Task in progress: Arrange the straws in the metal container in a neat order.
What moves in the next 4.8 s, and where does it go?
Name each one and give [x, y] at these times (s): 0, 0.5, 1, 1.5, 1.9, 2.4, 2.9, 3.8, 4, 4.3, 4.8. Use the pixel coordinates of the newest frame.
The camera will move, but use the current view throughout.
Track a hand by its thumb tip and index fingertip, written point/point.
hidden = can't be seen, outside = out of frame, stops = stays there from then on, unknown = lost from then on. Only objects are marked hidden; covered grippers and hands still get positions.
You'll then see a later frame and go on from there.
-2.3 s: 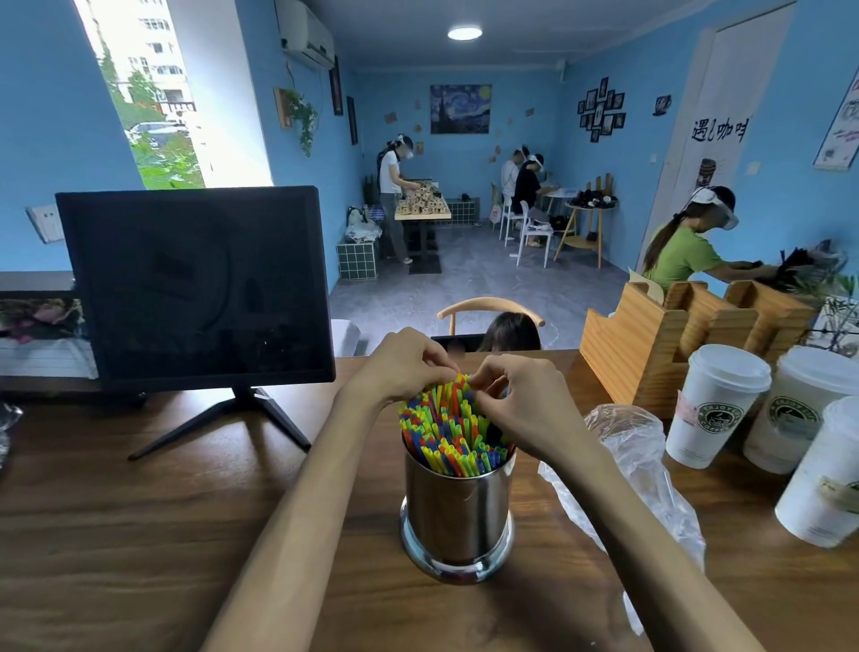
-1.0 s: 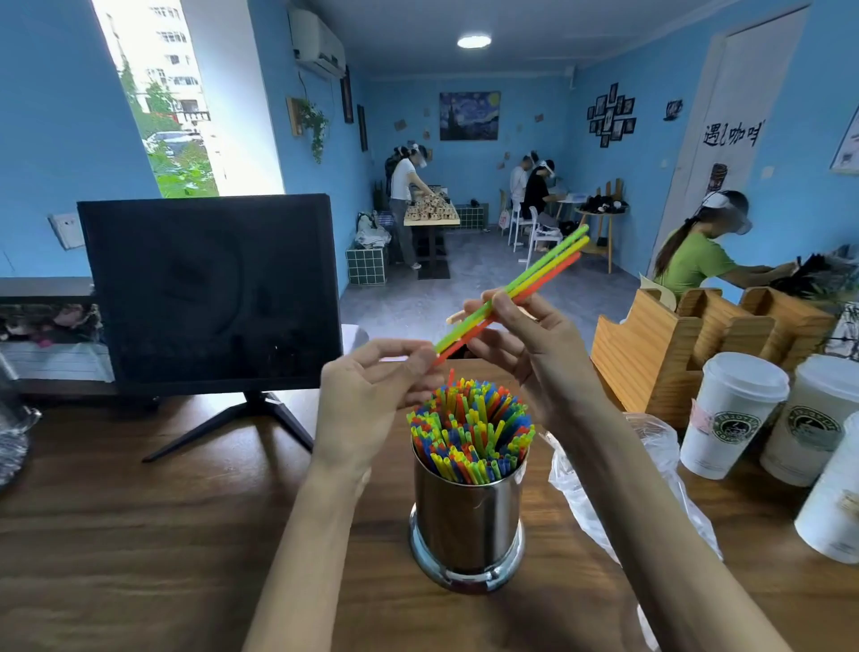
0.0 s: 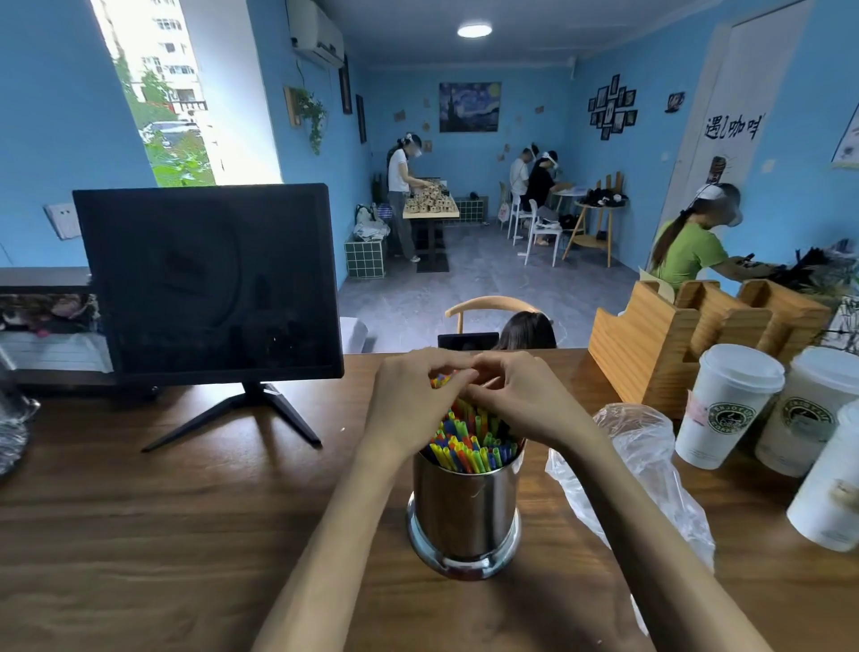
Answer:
orange-red straw: hidden [441, 371] [437, 341] [513, 292] [519, 317] [490, 392] hidden hidden hidden hidden hidden
pair of orange and yellow straws: hidden hidden hidden hidden hidden hidden hidden [469, 302] [497, 281] [505, 286] [500, 298]
left hand: [473, 367]/[475, 353] [443, 337]/[450, 340] [447, 276]/[446, 263] [473, 396]/[483, 384] [419, 356]/[425, 356] [422, 361]/[429, 356] [456, 359]/[462, 371] [439, 291]/[427, 272] [432, 348]/[423, 331] [454, 380]/[452, 366] [425, 371]/[428, 370]
right hand: [456, 381]/[451, 365] [491, 346]/[482, 339] [492, 348]/[481, 345] [497, 299]/[491, 271] [499, 317]/[496, 309] [478, 341]/[466, 337] [483, 368]/[460, 343] [485, 295]/[447, 313] [494, 283]/[479, 281] [498, 289]/[492, 292] [487, 331]/[536, 238]

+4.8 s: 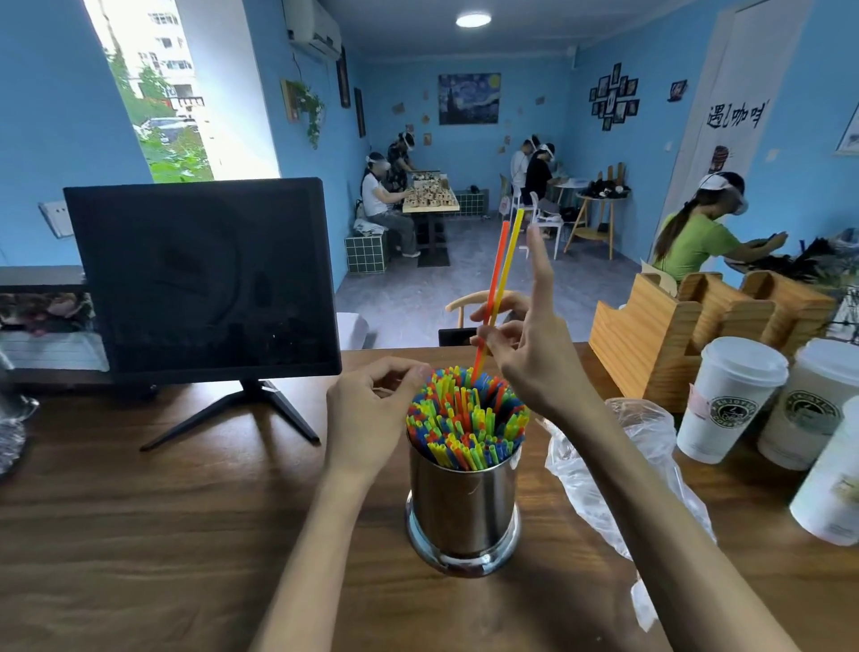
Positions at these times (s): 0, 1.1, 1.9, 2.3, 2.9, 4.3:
pair of orange and yellow straws: [497, 293] [500, 335] hidden hidden hidden hidden
left hand: [420, 367]/[424, 366] [418, 367]/[421, 372] [437, 365]/[433, 367] [434, 353]/[433, 357] [440, 371]/[445, 363] [441, 395]/[445, 375]
right hand: [483, 327]/[532, 230] [467, 349]/[529, 256] [459, 364]/[444, 361] [459, 365]/[449, 358] [460, 366]/[446, 360] [493, 305]/[502, 288]

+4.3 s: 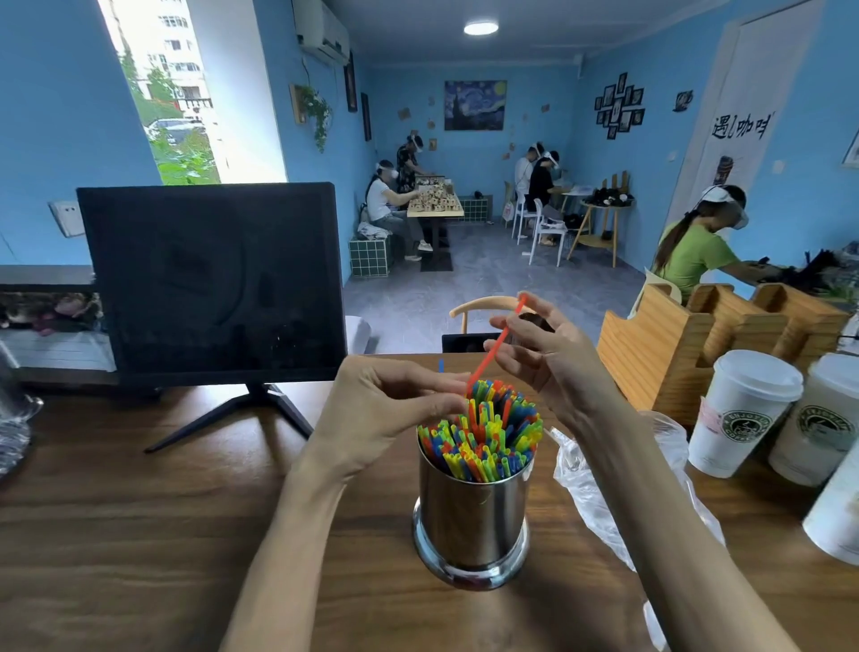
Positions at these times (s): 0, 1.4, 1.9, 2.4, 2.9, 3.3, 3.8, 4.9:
blue straw: hidden [431, 376] [497, 302] [516, 326] [483, 359] hidden hidden hidden
pair of blue and yellow straws: hidden hidden hidden hidden hidden hidden [438, 347] [520, 303]
left hand: [458, 406]/[461, 386] [430, 340]/[433, 331] [471, 371]/[479, 338] [436, 373]/[444, 368] [449, 375]/[448, 381] [454, 375]/[454, 379] [427, 276]/[432, 274] [468, 368]/[464, 326]
right hand: [508, 314]/[516, 297] [484, 361]/[477, 360] [490, 308]/[464, 311] [489, 363]/[538, 253] [472, 361]/[475, 333] [473, 357]/[471, 361] [473, 355]/[469, 358] [511, 303]/[512, 296]

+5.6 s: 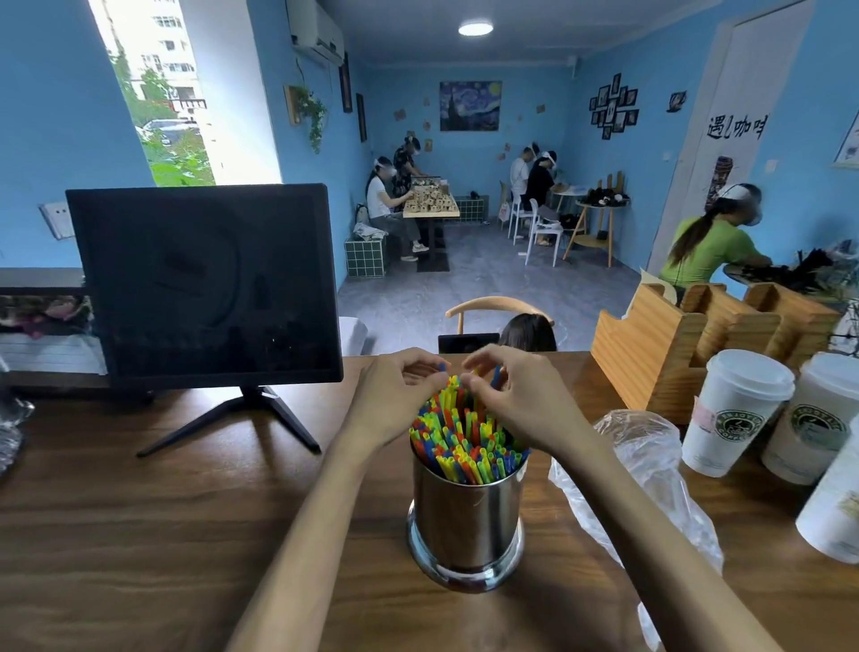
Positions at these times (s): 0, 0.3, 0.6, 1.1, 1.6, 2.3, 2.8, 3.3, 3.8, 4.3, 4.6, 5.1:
blue straw: [442, 371] [431, 362] [423, 345] hidden hidden hidden hidden hidden hidden hidden hidden hidden
pair of yellow straws: hidden hidden hidden hidden hidden [458, 322] [501, 296] [497, 332] [474, 348] [485, 377] hidden hidden
left hand: [445, 371]/[449, 364] [434, 337]/[435, 316] [415, 291]/[409, 269] [462, 381]/[465, 375] [462, 368]/[460, 379] [445, 273]/[442, 261] [463, 367]/[467, 350] [437, 366]/[448, 372] [477, 305]/[463, 250] [457, 328]/[475, 316] [431, 367]/[437, 376] [448, 370]/[443, 382]
right hand: [463, 374]/[465, 358] [469, 375]/[453, 367] [474, 375]/[457, 361] [480, 369]/[465, 369] [481, 368]/[465, 368] [491, 311]/[453, 366] [484, 323]/[476, 329] [493, 371]/[516, 261] [460, 377]/[465, 369] [470, 369]/[473, 352] [473, 372]/[472, 364] [476, 370]/[478, 381]

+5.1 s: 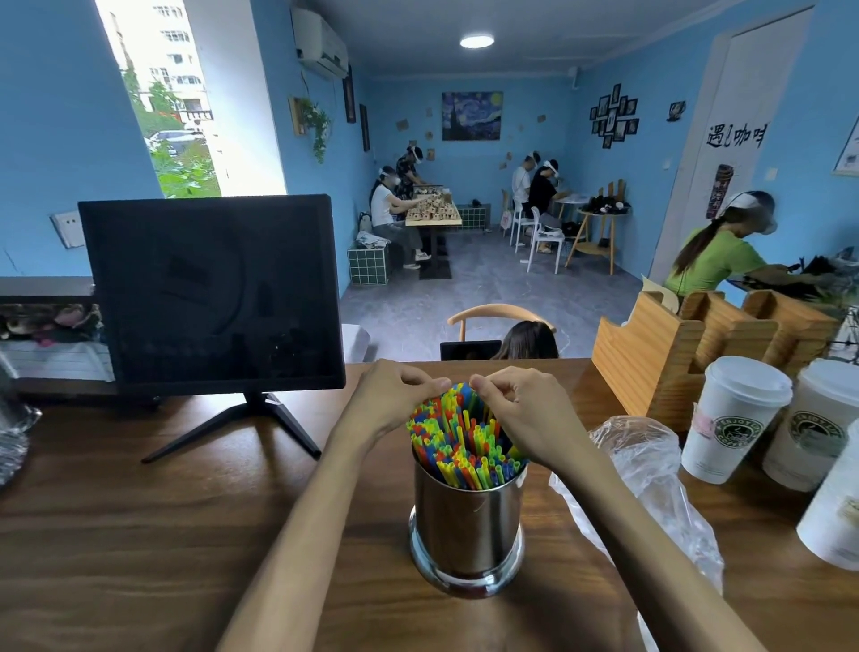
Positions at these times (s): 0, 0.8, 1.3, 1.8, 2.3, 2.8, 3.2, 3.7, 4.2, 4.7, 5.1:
pair of green straws: hidden hidden [492, 327] [489, 356] [482, 381] hidden hidden hidden hidden hidden hidden
pair of orange and yellow straws: hidden hidden hidden hidden hidden hidden [418, 396] [440, 336] [489, 325] [476, 362] [460, 354]
left hand: [448, 377]/[444, 388] [452, 310]/[451, 298] [410, 372]/[415, 367] [398, 375]/[405, 372] [417, 385]/[425, 385] [432, 383]/[428, 394] [420, 367]/[419, 375] [414, 292]/[415, 283] [485, 413]/[478, 353] [467, 385]/[469, 370] [453, 293]/[454, 289]
right hand: [475, 377]/[478, 387] [485, 300]/[443, 346] [479, 344]/[482, 323] [479, 382]/[484, 287] [470, 372]/[472, 332] [468, 380]/[463, 375] [465, 380]/[463, 378] [475, 325]/[438, 377] [478, 335]/[463, 332] [468, 350]/[484, 324] [453, 375]/[460, 391]

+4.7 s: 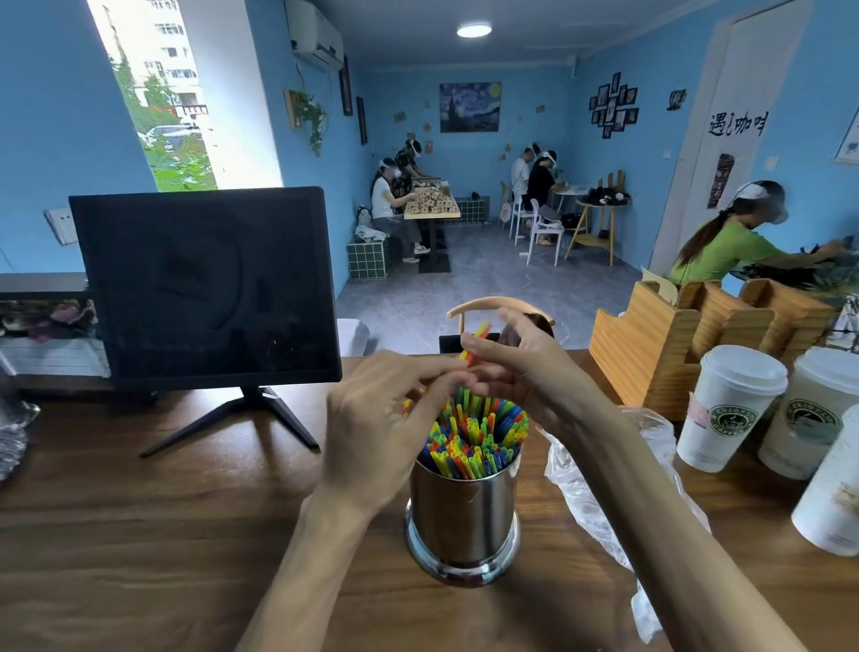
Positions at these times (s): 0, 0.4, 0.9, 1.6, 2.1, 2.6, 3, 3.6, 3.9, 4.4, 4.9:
pair of orange and yellow straws: [467, 352] [451, 344] hidden hidden hidden hidden hidden hidden hidden hidden hidden
pair of blue and yellow straws: hidden hidden hidden hidden hidden hidden hidden hidden hidden [454, 369] [475, 280]
left hand: [457, 374]/[459, 360] [442, 282]/[444, 278] [441, 363]/[454, 383] [426, 385]/[424, 365] [430, 382]/[430, 371] [415, 363]/[417, 361] [408, 371]/[415, 372] [432, 367]/[442, 381] [427, 364]/[435, 396] [432, 364]/[440, 374] [413, 308]/[448, 334]
right hand: [460, 340]/[477, 314] [444, 365]/[452, 382] [449, 390]/[457, 386] [472, 379]/[469, 380] [470, 368]/[464, 359] [457, 371]/[442, 362] [444, 372]/[441, 376] [445, 374]/[437, 377] [448, 377]/[441, 381] [453, 337]/[459, 344] [541, 229]/[533, 224]

